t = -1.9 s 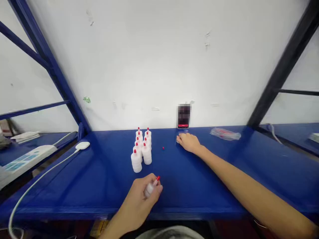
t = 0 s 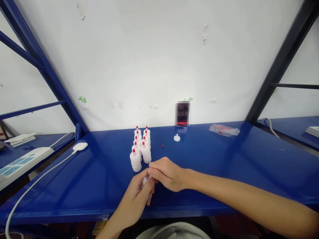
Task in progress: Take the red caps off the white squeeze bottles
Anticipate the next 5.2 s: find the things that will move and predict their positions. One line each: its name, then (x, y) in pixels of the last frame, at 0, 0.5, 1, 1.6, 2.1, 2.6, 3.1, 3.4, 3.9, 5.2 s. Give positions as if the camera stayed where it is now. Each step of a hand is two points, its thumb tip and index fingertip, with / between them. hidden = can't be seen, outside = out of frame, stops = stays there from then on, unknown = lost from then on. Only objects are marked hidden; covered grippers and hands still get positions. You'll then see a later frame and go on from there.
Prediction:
white nozzle top: (146, 181) (147, 187) (146, 190) (145, 189) (145, 178) (152, 185) (152, 186) (152, 186) (152, 186) (169, 134)
left hand: (156, 175)/(156, 186) (151, 175)/(154, 186) (150, 181)/(152, 195) (148, 175)/(153, 192) (147, 172)/(151, 181) (159, 184)/(160, 193) (159, 184)/(160, 193) (159, 185)/(160, 193) (159, 185)/(161, 192) (143, 169)/(146, 193)
right hand: (149, 174)/(158, 181) (148, 172)/(156, 182) (149, 181)/(157, 188) (146, 184)/(156, 188) (162, 145)/(171, 151) (164, 148)/(169, 149) (168, 147)/(167, 147) (166, 140)/(165, 142) (167, 143)/(165, 145) (172, 131)/(173, 135)

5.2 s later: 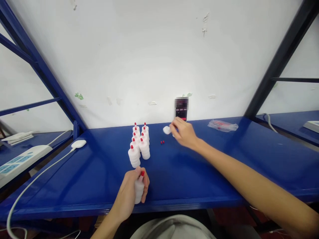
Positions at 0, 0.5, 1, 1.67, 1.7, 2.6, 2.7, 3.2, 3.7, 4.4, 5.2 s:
white nozzle top: (167, 130) (176, 133) stops
white nozzle top: (140, 185) (146, 191) (139, 187) (144, 177) (144, 177) (145, 180) (145, 181) (153, 187) (152, 186) (164, 134) (177, 130)
small red cap: (143, 173) (150, 181) (140, 175) (153, 173) (153, 173) hidden hidden hidden (166, 141) stops
left hand: (142, 165)/(145, 188) (150, 173)/(152, 197) (142, 176)/(145, 189) (152, 175)/(153, 185) (152, 175)/(152, 185) (152, 176)/(150, 186) (150, 178)/(152, 182) (159, 184)/(158, 190) (160, 183)/(158, 189) (153, 175)/(154, 183) (148, 173)/(153, 185)
right hand: (170, 127)/(171, 131) (175, 127)/(177, 131) (163, 141)/(169, 147) (152, 176)/(150, 176) (152, 176)/(150, 176) (147, 172)/(158, 177) (150, 163)/(160, 166) (168, 142)/(172, 145) (167, 142)/(169, 143) (167, 133)/(170, 137) (176, 127)/(179, 132)

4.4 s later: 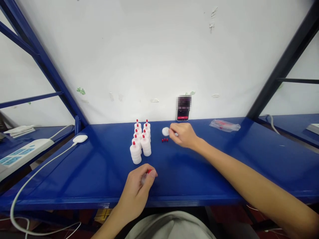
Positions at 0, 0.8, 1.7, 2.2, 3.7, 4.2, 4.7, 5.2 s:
white nozzle top: (166, 131) (178, 128) stops
white nozzle top: (144, 179) (147, 180) (146, 175) (148, 179) (151, 178) (154, 178) stops
small red cap: (149, 171) (149, 170) (151, 169) hidden hidden (167, 134) (158, 135) (158, 135)
left hand: (154, 171)/(155, 179) (150, 169)/(154, 181) (155, 173)/(154, 179) (155, 180)/(153, 184) (161, 174)/(155, 183) (161, 175)/(157, 183) stops
right hand: (169, 130)/(172, 134) (177, 125)/(180, 131) (152, 175)/(154, 173) (152, 192)/(166, 188) (163, 141)/(159, 142) (167, 133)/(164, 134) (167, 136)/(165, 137) (165, 137)/(162, 137)

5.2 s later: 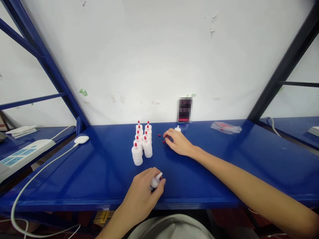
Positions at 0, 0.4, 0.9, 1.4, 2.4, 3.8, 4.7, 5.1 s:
white nozzle top: (156, 181) (157, 181) (156, 181) (156, 181) (150, 177) (151, 179) (179, 121) (177, 126)
left hand: (163, 179)/(159, 185) (164, 179)/(160, 186) (164, 179)/(160, 186) (164, 179)/(160, 187) (161, 173)/(156, 183) (162, 175)/(157, 184) (154, 172)/(157, 185) (157, 173)/(157, 186)
right hand: (167, 139)/(164, 139) (159, 147)/(157, 137) (164, 139)/(160, 140) (165, 146)/(165, 147) (162, 146)/(158, 142) (167, 144)/(162, 143) (181, 117)/(185, 124) (177, 123)/(179, 127)

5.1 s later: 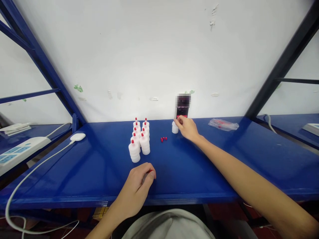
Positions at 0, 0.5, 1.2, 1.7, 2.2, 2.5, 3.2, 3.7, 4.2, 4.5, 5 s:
white nozzle top: hidden (145, 174) hidden hidden hidden hidden (146, 179) (144, 174) (148, 180) stops
small red cap: hidden (150, 167) hidden hidden hidden hidden hidden hidden (169, 137) stops
left hand: (154, 170)/(154, 183) (154, 169)/(154, 171) (155, 176)/(157, 158) (152, 177)/(159, 161) (151, 175)/(158, 160) (151, 175)/(158, 160) (155, 174)/(158, 156) (149, 171)/(153, 155) (156, 177)/(163, 174) (155, 178)/(164, 176) (155, 178)/(164, 177)
right hand: (175, 120)/(177, 124) (158, 147)/(163, 151) (146, 180)/(149, 180) (145, 177)/(157, 186) (145, 175)/(156, 185) (145, 175)/(153, 187) (147, 180)/(156, 181) (148, 165)/(158, 175) (169, 139)/(173, 141) (167, 142)/(171, 143) (167, 142)/(169, 143)

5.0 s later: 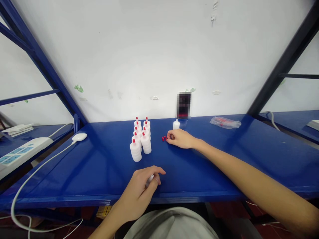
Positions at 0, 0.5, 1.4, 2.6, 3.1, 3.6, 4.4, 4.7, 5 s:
white nozzle top: (150, 179) (147, 174) (184, 115) (177, 121) stops
white squeeze bottle: (136, 152) (136, 152) (136, 152) (136, 160) (140, 165) (147, 165) stops
small red cap: (134, 141) (134, 141) (134, 141) (132, 149) (145, 155) hidden hidden (169, 136) (168, 137)
left hand: (157, 177)/(166, 176) (157, 170)/(155, 161) (128, 154)/(128, 143) (137, 158)/(131, 154) (145, 164)/(148, 160) (146, 167)/(145, 166) (148, 166)/(148, 163) stops
right hand: (168, 141)/(170, 142) (152, 161)/(160, 163) (187, 112)/(188, 119) (163, 139)/(164, 142) (152, 161)/(148, 153) (151, 163)/(153, 159) (165, 139)/(161, 136) (171, 139)/(170, 139) (170, 139)/(167, 140)

